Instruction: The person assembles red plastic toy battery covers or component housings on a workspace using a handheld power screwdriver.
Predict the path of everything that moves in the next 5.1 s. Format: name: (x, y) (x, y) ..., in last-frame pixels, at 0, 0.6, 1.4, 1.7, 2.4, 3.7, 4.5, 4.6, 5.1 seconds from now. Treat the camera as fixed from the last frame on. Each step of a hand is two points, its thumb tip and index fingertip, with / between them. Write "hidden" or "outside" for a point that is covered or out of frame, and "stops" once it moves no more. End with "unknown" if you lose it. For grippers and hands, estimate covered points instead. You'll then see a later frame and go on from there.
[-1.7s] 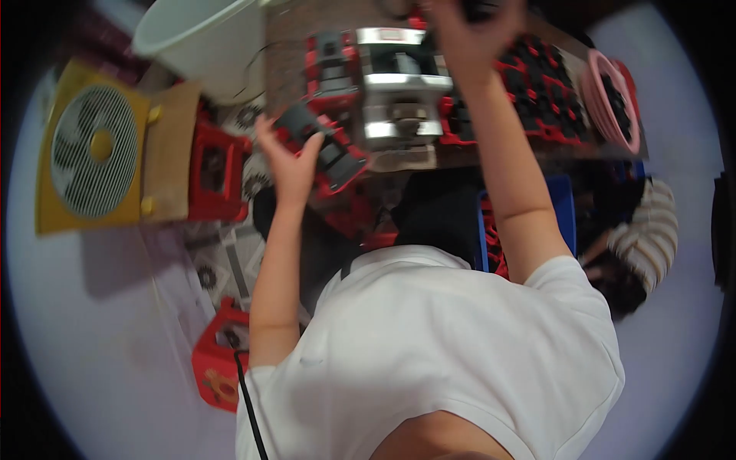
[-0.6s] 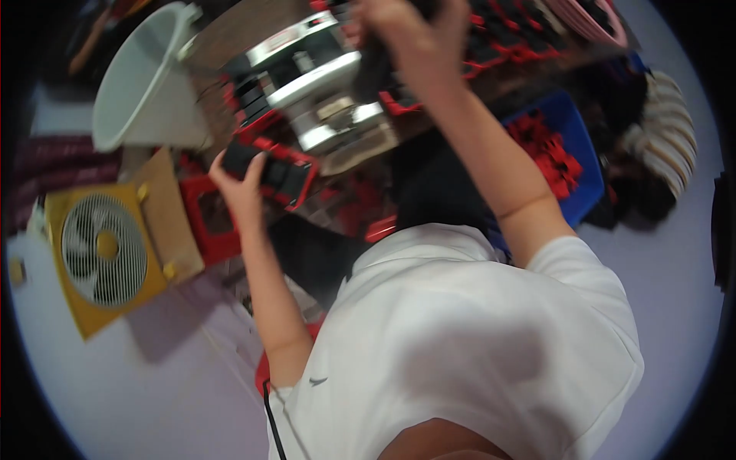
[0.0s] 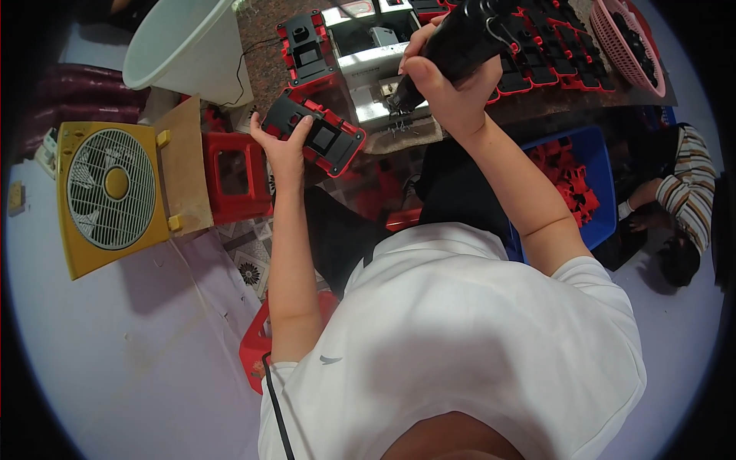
black electric screwdriver: (454, 48) (408, 41) (244, 55) (240, 53) (326, 63) (206, 107) (254, 54) (352, 1) (430, 113)
red and black toy housing: (306, 51) (306, 51) (306, 51) (306, 51) (306, 51) (306, 51) (306, 51) (306, 51) (277, 69)
left hand: (307, 117)/(259, 111) (309, 118)/(280, 109) (319, 118)/(290, 109) (319, 119)/(289, 110) (308, 122)/(285, 110) (318, 119)/(289, 111) (316, 129)/(288, 104) (316, 128)/(287, 89) (293, 132)/(274, 94)
right hand: (400, 60)/(425, 28) (373, 46)/outside (226, 19)/outside (200, 40)/(223, 10) (271, 5)/outside (175, 81)/(189, 50) outside outside (409, 141)/(423, 106)

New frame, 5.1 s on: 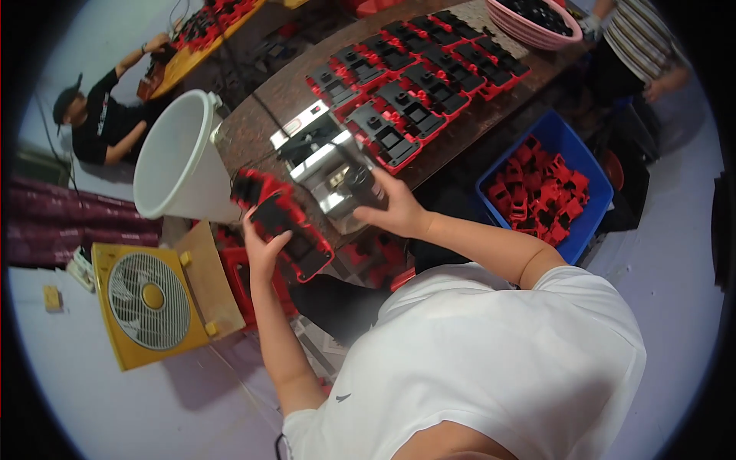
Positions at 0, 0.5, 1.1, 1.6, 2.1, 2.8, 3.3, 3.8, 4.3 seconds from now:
black electric screwdriver: (363, 186) (367, 176) (371, 162) (453, 106) (543, 76) (381, 115) (339, 128) (321, 144) (299, 171)
red and black toy housing: (292, 236) (501, 181) hidden hidden hidden hidden hidden hidden hidden
red and black toy housing: (255, 190) (505, 72) hidden hidden hidden hidden hidden hidden hidden
red and black toy housing: (382, 136) (382, 136) (382, 136) (388, 152) (397, 178) (232, 199) (281, 221) (298, 220) (304, 225)
red and black toy housing: (409, 110) (409, 110) (409, 110) (426, 130) (455, 167) (257, 167) (255, 179) stops
left hand: (282, 234)/(261, 209) (499, 199)/(488, 117) (459, 217)/(475, 201) (423, 151)/(421, 136) (456, 201)/(435, 173) (274, 190)/(261, 172) (330, 221)/(317, 202) (289, 212)/(265, 208) (294, 218)/(276, 218)
right hand: (355, 214)/(358, 183) (360, 239)/(352, 213) (374, 195)/(373, 170) (441, 132)/(442, 102) (575, 34)/(525, 21) (377, 99)/(357, 85) (308, 147)/(309, 116) (296, 180)/(306, 142) (275, 195)/(279, 161)

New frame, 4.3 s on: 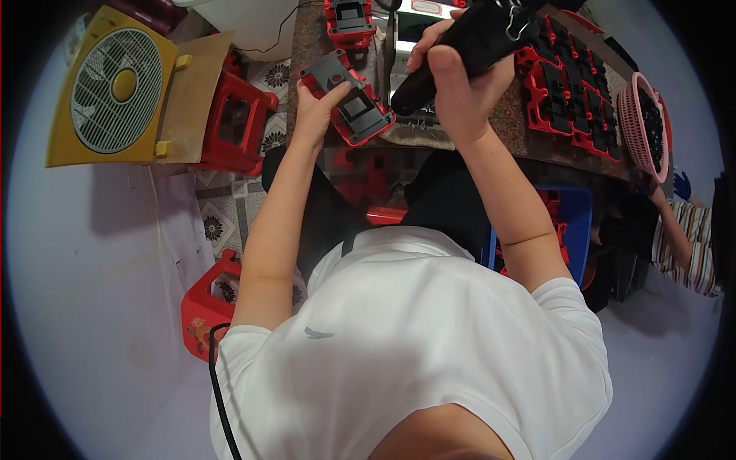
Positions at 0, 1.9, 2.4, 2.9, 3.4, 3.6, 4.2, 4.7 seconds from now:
black electric screwdriver: (466, 52) (412, 63) (395, 50) (486, 60) (367, 3) (341, 2) (320, 8) (470, 32)
right hand: (416, 46)/(447, 22) (374, 83)/(380, 29) (351, 78)/(367, 34) (456, 43)/(468, 24) outside outside outside (436, 20)/(454, 1)

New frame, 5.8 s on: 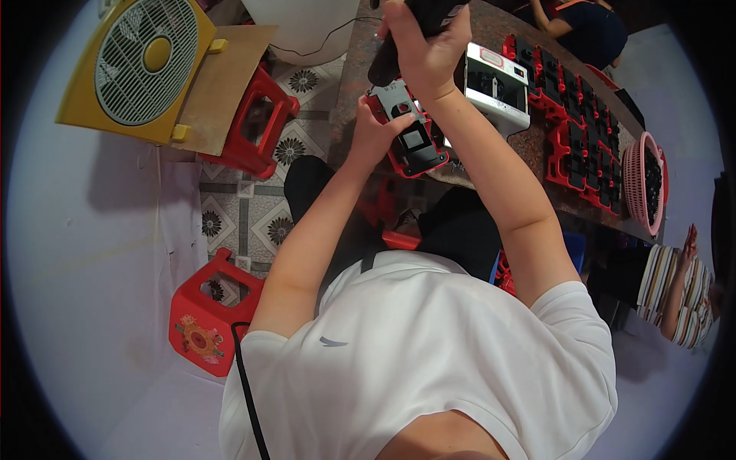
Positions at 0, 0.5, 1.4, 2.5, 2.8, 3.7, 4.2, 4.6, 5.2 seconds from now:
black electric screwdriver: (408, 29) (390, 15) (572, 143) (548, 127) (567, 137) (551, 139) (529, 125) (539, 133) (529, 133)
red and black toy housing: (405, 129) (406, 129) (403, 56) (432, 59) stops
red and black toy housing: (417, 50) (417, 50) (417, 50) (389, 119) (405, 119) (396, 127) stops
left hand: (412, 116)/(385, 93) (413, 116)/(381, 92) (398, 107)/(390, 80) (394, 160)/(390, 138) (408, 150)/(386, 115) (400, 116)/(376, 94) stops
right hand: (392, 4)/outside outside (552, 135)/(568, 114) (546, 106)/(555, 101) (564, 118)/(570, 120) (545, 125)/(540, 103) (497, 117)/(512, 96) (554, 128)/(548, 96) (545, 110)/(533, 83)

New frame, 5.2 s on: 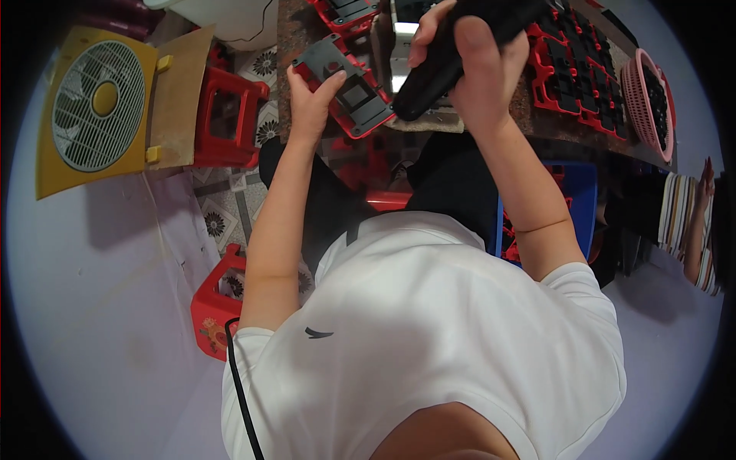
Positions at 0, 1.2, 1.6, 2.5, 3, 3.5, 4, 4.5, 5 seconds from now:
black electric screwdriver: (460, 48) (501, 38) (457, 37) outside outside (512, 45) outside outside outside
red and black toy housing: (343, 86) (345, 87) (345, 85) (353, 87) (352, 87) (355, 89) (358, 88) (362, 85) (366, 91)
left hand: (342, 71)/(315, 56) (343, 72)/(318, 57) (343, 71)/(318, 56) (350, 75)/(326, 59) (343, 72)/(326, 56) (324, 54)/(331, 54) (325, 54)/(330, 53) (317, 50)/(332, 49) (331, 53)/(338, 46)
right hand: (463, 8)/outside (509, 33)/(504, 7) outside outside outside (484, 36)/(500, 18) outside outside outside

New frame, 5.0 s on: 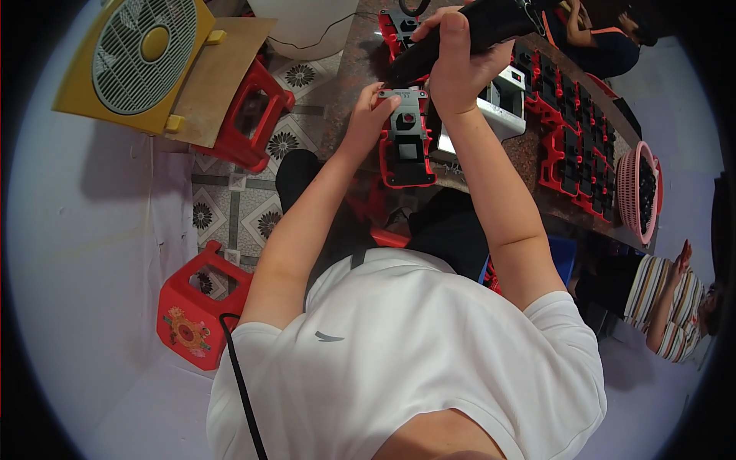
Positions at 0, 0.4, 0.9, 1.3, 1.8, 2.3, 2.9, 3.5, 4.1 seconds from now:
black electric screwdriver: (460, 34) (455, 39) (436, 27) (488, 54) (546, 194) (488, 164) (542, 193) (566, 202) (544, 159)
red and black toy housing: (403, 32) (403, 32) (403, 32) (403, 32) (403, 32) (523, 19) hidden hidden hidden
red and black toy housing: (406, 136) (407, 137) (408, 137) (406, 139) (392, 113) (428, 144) hidden hidden hidden
red and black toy housing: hidden hidden hidden hidden (487, 16) (487, 16) (487, 16) (487, 11) (483, 31)
left hand: (389, 93)/(394, 88) (400, 102)/(401, 98) (401, 103)/(395, 102) (393, 99)/(393, 97) (392, 60)/(402, 66) (458, 16)/(488, 40) (564, 235)/(575, 232) (476, 33)/(494, 24) (480, 61)/(484, 53)
right hand: (453, 6)/(463, 10) (444, 8)/(456, 14) (405, 6)/(426, 7) (496, 23)/(485, 21) (566, 180)/(562, 162) (471, 180)/(488, 156) (530, 195)/(538, 181) (560, 194)/(565, 182) (544, 138)/(547, 140)

